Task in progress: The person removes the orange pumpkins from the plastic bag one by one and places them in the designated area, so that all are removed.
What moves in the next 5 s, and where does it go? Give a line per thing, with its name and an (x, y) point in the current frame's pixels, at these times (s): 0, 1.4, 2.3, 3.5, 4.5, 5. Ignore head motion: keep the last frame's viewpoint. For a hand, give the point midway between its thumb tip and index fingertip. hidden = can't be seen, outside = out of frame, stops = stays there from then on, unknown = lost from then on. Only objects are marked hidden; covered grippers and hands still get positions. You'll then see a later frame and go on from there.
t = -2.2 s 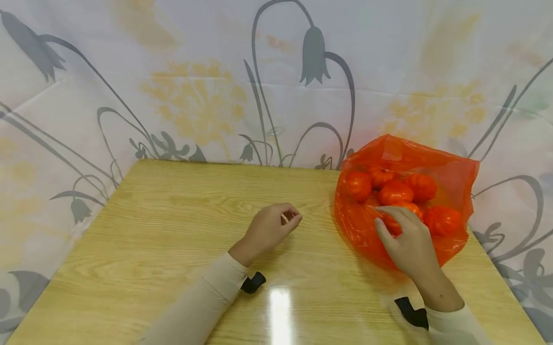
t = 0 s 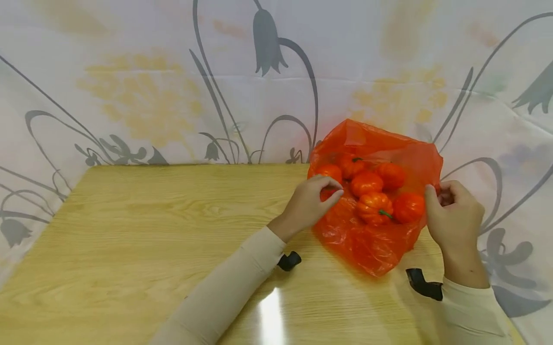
small orange pumpkin: (375, 208) (375, 208) (374, 208) (334, 188) (277, 176) (260, 179)
left hand: (344, 193) (382, 207) (373, 208) (336, 189) (280, 174) (264, 178)
right hand: (433, 189) (438, 192) (428, 195) (419, 196) stops

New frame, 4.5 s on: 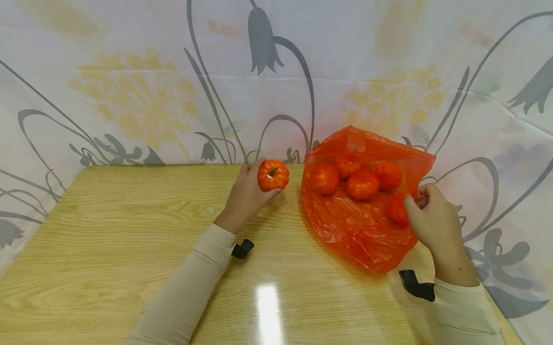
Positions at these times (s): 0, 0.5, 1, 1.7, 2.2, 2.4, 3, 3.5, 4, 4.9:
small orange pumpkin: (273, 176) (256, 180) stops
left hand: (276, 175) (260, 178) (257, 179) (255, 178) (254, 177) (254, 177) (256, 172) (260, 170) (269, 171) (305, 180)

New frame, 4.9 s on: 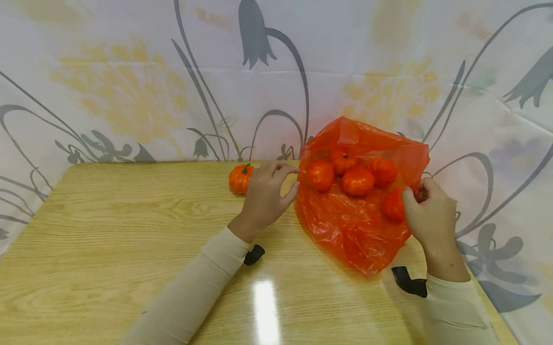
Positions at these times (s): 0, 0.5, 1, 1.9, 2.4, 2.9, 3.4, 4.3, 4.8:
small orange pumpkin: (358, 181) (358, 181) (358, 181) (360, 181) (359, 180) (361, 186) (362, 191) (359, 192) (346, 195)
left hand: (300, 177) (346, 187) (360, 185) (368, 185) (369, 187) (367, 189) (368, 190) (367, 192) (352, 197)

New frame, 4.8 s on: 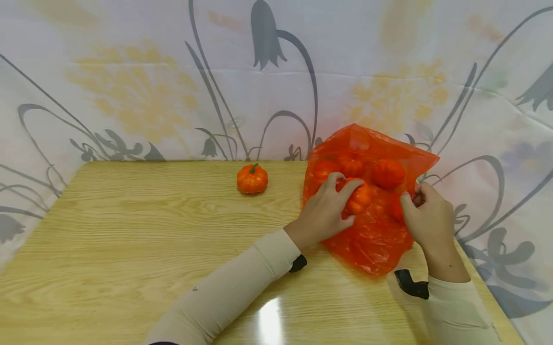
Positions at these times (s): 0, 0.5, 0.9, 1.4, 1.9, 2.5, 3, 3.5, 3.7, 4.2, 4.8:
small orange pumpkin: (353, 196) (340, 194) (313, 190) (275, 185) (241, 180) (223, 178) (215, 181) (216, 184) stops
left hand: (360, 198) (345, 195) (321, 190) (283, 185) (243, 181) (227, 178) (218, 178) (220, 183) stops

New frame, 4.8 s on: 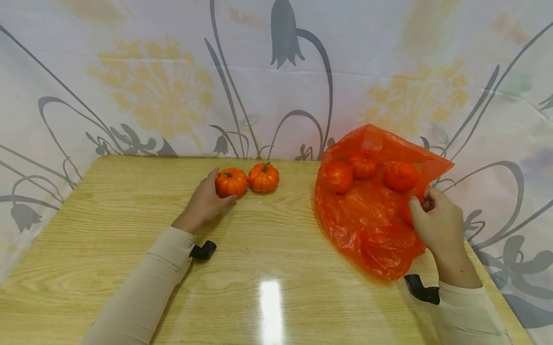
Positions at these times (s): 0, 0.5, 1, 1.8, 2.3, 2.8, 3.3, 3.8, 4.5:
small orange pumpkin: (338, 176) (338, 176) (338, 176) (338, 176) (338, 176) (338, 176) (336, 173) (341, 174) (348, 182)
left hand: (229, 181) (232, 177) (261, 170) (342, 185) (365, 184) (355, 179) (347, 177) (359, 180) (355, 184)

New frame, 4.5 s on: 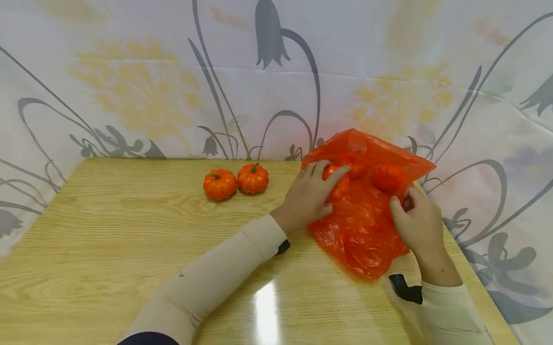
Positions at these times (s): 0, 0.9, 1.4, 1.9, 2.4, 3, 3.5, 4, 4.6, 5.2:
small orange pumpkin: (334, 182) (280, 190) (226, 193) (192, 196) stops
left hand: (343, 184) (287, 191) (231, 192) (196, 194) (192, 197) (192, 196) (193, 196) (193, 184) (245, 188) (292, 192)
right hand: (398, 201) (396, 204) (395, 205) (396, 204) (398, 202) (408, 194) (425, 191) (421, 192) (419, 192) (416, 193)

